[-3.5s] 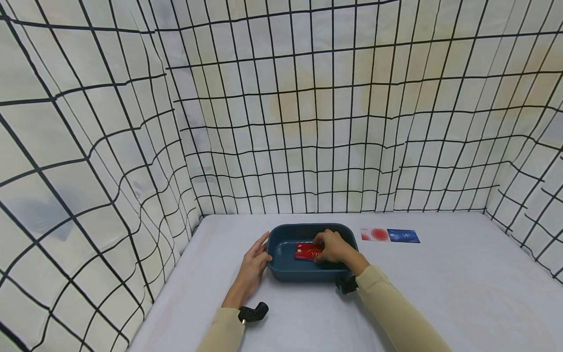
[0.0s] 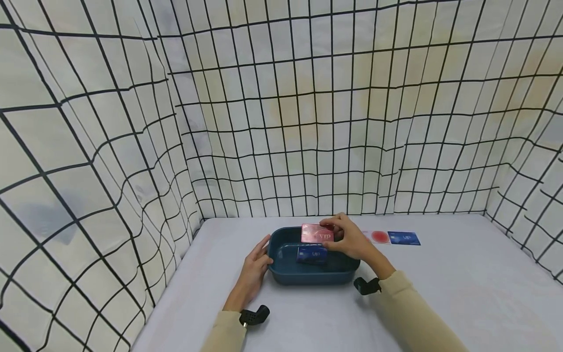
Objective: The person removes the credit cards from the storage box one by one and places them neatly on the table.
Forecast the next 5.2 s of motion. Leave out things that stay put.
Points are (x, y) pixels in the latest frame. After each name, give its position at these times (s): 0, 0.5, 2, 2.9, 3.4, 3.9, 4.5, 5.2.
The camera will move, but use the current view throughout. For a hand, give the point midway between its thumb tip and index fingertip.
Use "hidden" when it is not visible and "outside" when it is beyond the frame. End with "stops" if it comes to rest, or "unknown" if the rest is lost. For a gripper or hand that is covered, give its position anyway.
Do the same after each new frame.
red VIP card: (318, 234) (337, 233) (381, 233) (381, 249) stops
right hand: (310, 233) (329, 232) (373, 232) (373, 247) stops

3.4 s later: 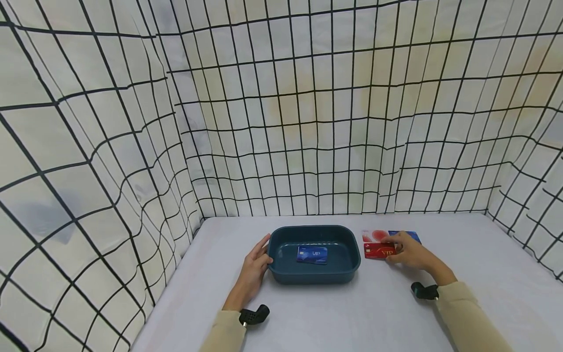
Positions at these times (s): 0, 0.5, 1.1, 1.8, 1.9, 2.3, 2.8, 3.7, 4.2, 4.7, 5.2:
right hand: (371, 250) (371, 250) (372, 249) (372, 249) (371, 249) (371, 249) (371, 238) (336, 233) (313, 241) (299, 242) (297, 245)

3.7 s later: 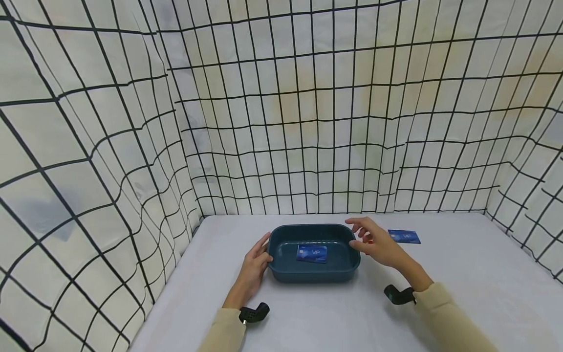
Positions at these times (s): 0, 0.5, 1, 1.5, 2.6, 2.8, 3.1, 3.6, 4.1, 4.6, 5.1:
right hand: (336, 232) (313, 240) (299, 240) (297, 244) (302, 252) (302, 253) (303, 253) (302, 251) (301, 250) (299, 247) (298, 244)

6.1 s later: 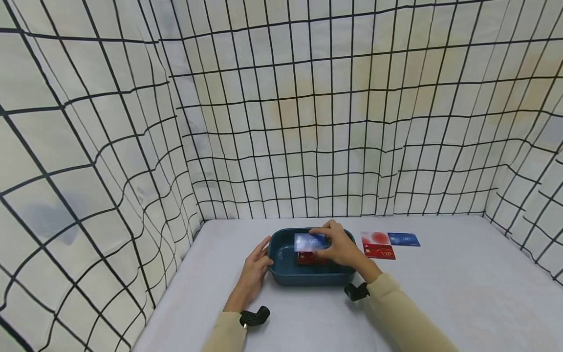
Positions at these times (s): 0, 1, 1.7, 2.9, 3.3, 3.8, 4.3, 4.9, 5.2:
blue VIP card: (311, 242) (354, 237) (379, 236) (408, 245) (412, 252) stops
right hand: (300, 241) (343, 237) (370, 236) (396, 245) (401, 251) stops

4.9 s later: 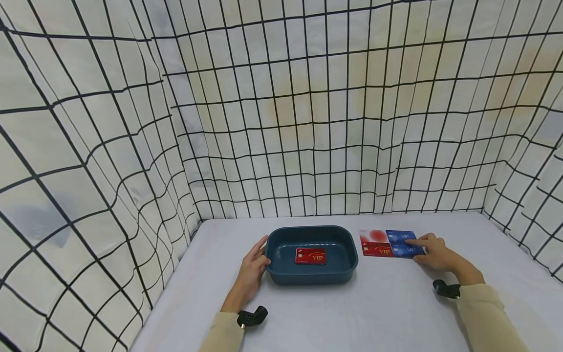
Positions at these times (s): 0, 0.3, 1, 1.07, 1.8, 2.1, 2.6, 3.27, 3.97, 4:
right hand: (398, 249) (399, 249) (398, 250) (398, 250) (396, 250) (391, 243) (360, 230) (306, 248) (295, 252) (295, 252)

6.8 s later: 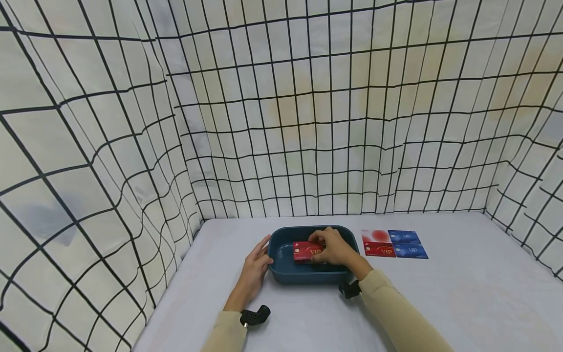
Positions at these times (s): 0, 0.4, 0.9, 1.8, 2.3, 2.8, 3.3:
red VIP card: (309, 251) (308, 250) (306, 245) (323, 236) (345, 236) (368, 238) (387, 238)
right hand: (299, 250) (298, 248) (297, 244) (313, 235) (335, 235) (359, 238) (377, 239)

